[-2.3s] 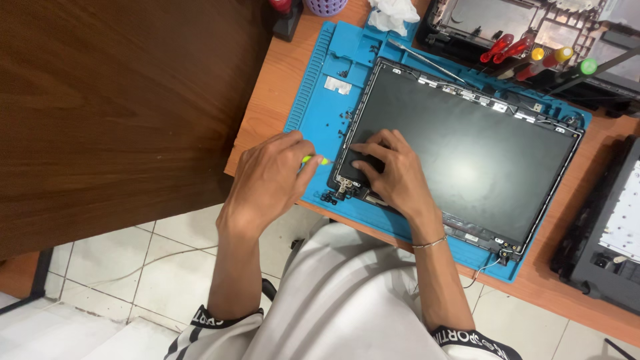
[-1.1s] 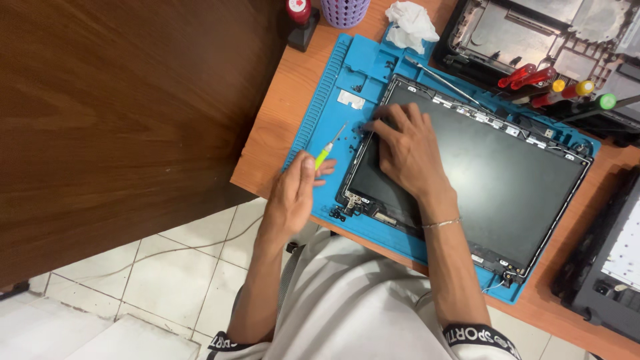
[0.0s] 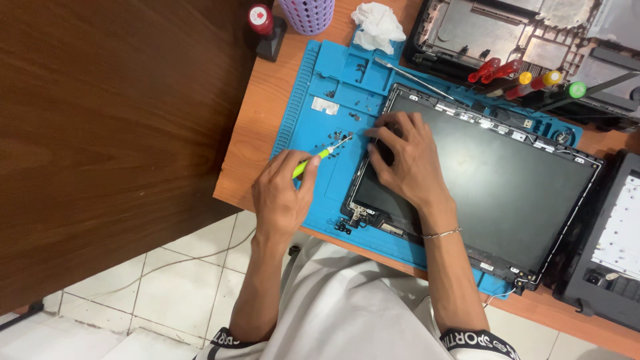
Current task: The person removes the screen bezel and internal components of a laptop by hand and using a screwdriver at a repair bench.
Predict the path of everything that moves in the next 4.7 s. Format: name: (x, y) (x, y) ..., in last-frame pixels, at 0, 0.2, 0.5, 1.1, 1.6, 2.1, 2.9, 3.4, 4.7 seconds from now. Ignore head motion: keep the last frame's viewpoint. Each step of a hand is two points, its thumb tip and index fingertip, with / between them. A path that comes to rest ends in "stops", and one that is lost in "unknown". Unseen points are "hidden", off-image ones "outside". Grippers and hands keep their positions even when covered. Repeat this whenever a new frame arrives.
small neon yellow-green screwdriver: (317, 158) (319, 153) (320, 150) (323, 150) (330, 157) (329, 160) (332, 162) (333, 163) (349, 215)
left hand: (316, 159)/(310, 161) (317, 155)/(311, 157) (319, 153)/(310, 155) (320, 153)/(313, 158) (323, 157)/(317, 164) (322, 159)/(316, 166) (325, 163)/(318, 166) (329, 168)/(321, 167) (345, 211)/(333, 211)
right hand: (372, 149)/(369, 136) (370, 151)/(369, 136) (370, 150)/(370, 135) (368, 152)/(371, 135) (366, 151)/(369, 141) (365, 153)/(368, 143) (368, 155)/(367, 146) (367, 157)/(365, 148) (371, 226)/(371, 219)

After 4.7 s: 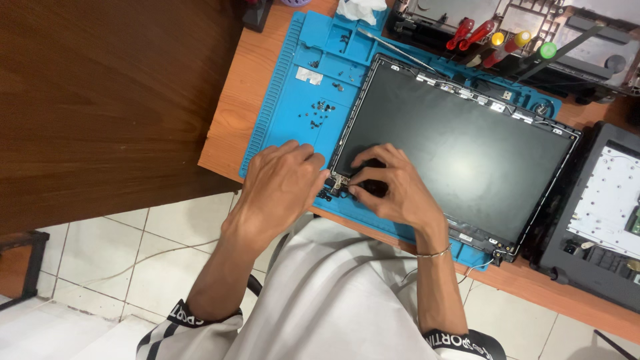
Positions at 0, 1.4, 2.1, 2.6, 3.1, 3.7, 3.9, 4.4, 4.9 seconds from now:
left hand: (325, 173)/(313, 174) (326, 194)/(333, 184) (327, 189)/(327, 187) (330, 188)/(324, 184) (329, 187)/(322, 184) (323, 187)/(324, 184) (324, 187)/(318, 184) (323, 187)/(322, 189) (320, 188)/(319, 190)

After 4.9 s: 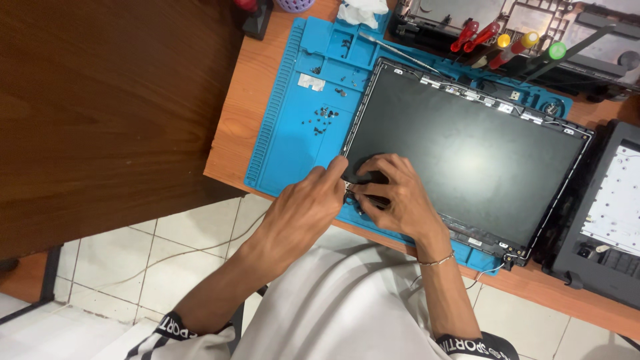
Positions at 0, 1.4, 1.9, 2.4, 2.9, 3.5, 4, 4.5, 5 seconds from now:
small neon yellow-green screwdriver: hidden (307, 128) (296, 130) (295, 132) (293, 136) (296, 138) (299, 141) (304, 148) (328, 185)
left hand: (323, 195)/(323, 197) (300, 138)/(295, 135) (287, 140)/(284, 135) (287, 142)/(282, 137) (286, 146)/(280, 139) (287, 149)/(283, 139) (290, 150)/(287, 142) (296, 158)/(294, 152) (319, 189)/(312, 191)
right hand: (361, 198)/(355, 192) (346, 137)/(351, 116) (329, 126)/(330, 116) (326, 131)/(327, 115) (329, 133)/(328, 121) (334, 134)/(332, 122) (336, 137)/(331, 126) (343, 150)/(336, 124) (349, 199)/(357, 195)

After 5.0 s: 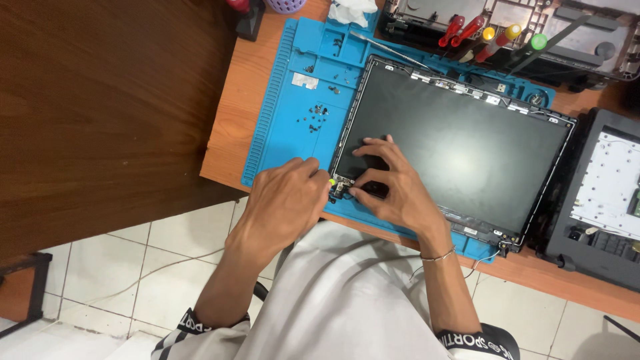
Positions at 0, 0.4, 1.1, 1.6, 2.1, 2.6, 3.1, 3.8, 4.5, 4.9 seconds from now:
small neon yellow-green screwdriver: (332, 182) (335, 183) hidden hidden hidden hidden hidden hidden (318, 171) (295, 113)
left hand: (323, 186)/(316, 189) (326, 188)/(318, 191) (330, 191)/(331, 186) (337, 193)/(339, 185) (338, 188)/(332, 184) (332, 191)/(333, 185) (335, 193)/(336, 188) (331, 193)/(332, 191) (316, 176)/(307, 174) (288, 123)/(284, 118)
right hand: (352, 196)/(359, 191) (352, 195)/(359, 185) (353, 193)/(357, 183) (354, 192)/(359, 181) (354, 194)/(358, 184) (354, 193)/(358, 183) (355, 193)/(360, 184) (356, 194)/(360, 183) (355, 190)/(358, 180) (349, 137)/(350, 115)

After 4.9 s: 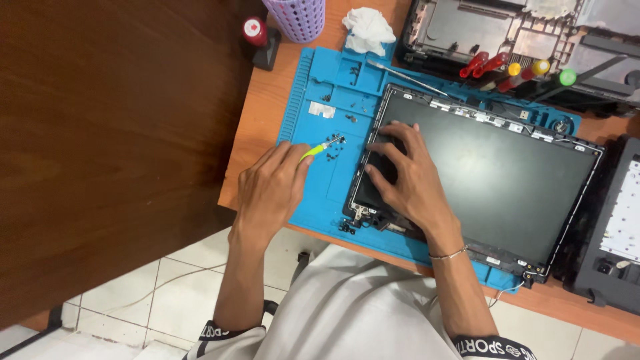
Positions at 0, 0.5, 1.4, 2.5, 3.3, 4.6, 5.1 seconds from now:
small neon yellow-green screwdriver: (316, 150) (318, 135) (315, 140) (328, 158) (334, 163) (342, 173) (347, 219)
left hand: (310, 161)/(305, 154) (313, 143)/(309, 137) (309, 150)/(305, 143) (320, 168)/(319, 157) (325, 172)/(323, 163) (335, 182)/(334, 169) (339, 223)/(329, 227)
right hand: (369, 170)/(370, 149) (357, 150)/(354, 125) (356, 150)/(354, 126) (360, 157)/(363, 143) (365, 158)/(367, 148) (370, 172)/(370, 162) (368, 217)/(369, 210)

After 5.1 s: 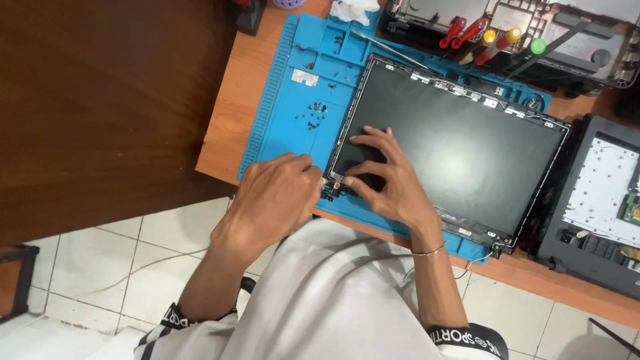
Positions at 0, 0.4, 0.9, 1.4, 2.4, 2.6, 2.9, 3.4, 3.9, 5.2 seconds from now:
small neon yellow-green screwdriver: (324, 181) (329, 182) hidden hidden hidden hidden hidden hidden hidden (292, 151)
left hand: (316, 184)/(305, 189) (321, 187)/(313, 190) (323, 194)/(327, 188) (329, 203)/(332, 193) (335, 195)/(324, 188) (328, 203)/(332, 189) (325, 197)/(328, 189) (311, 205)/(316, 194) (319, 203)/(324, 196) (288, 156)/(278, 158)
right hand: (347, 183)/(348, 177) (348, 191)/(345, 184) (349, 188)/(346, 179) (352, 189)/(348, 180) (351, 188)/(346, 180) (352, 188)/(347, 180) (350, 187)/(346, 180) (351, 190)/(345, 182) (352, 189)/(347, 181) (353, 169)/(352, 157)

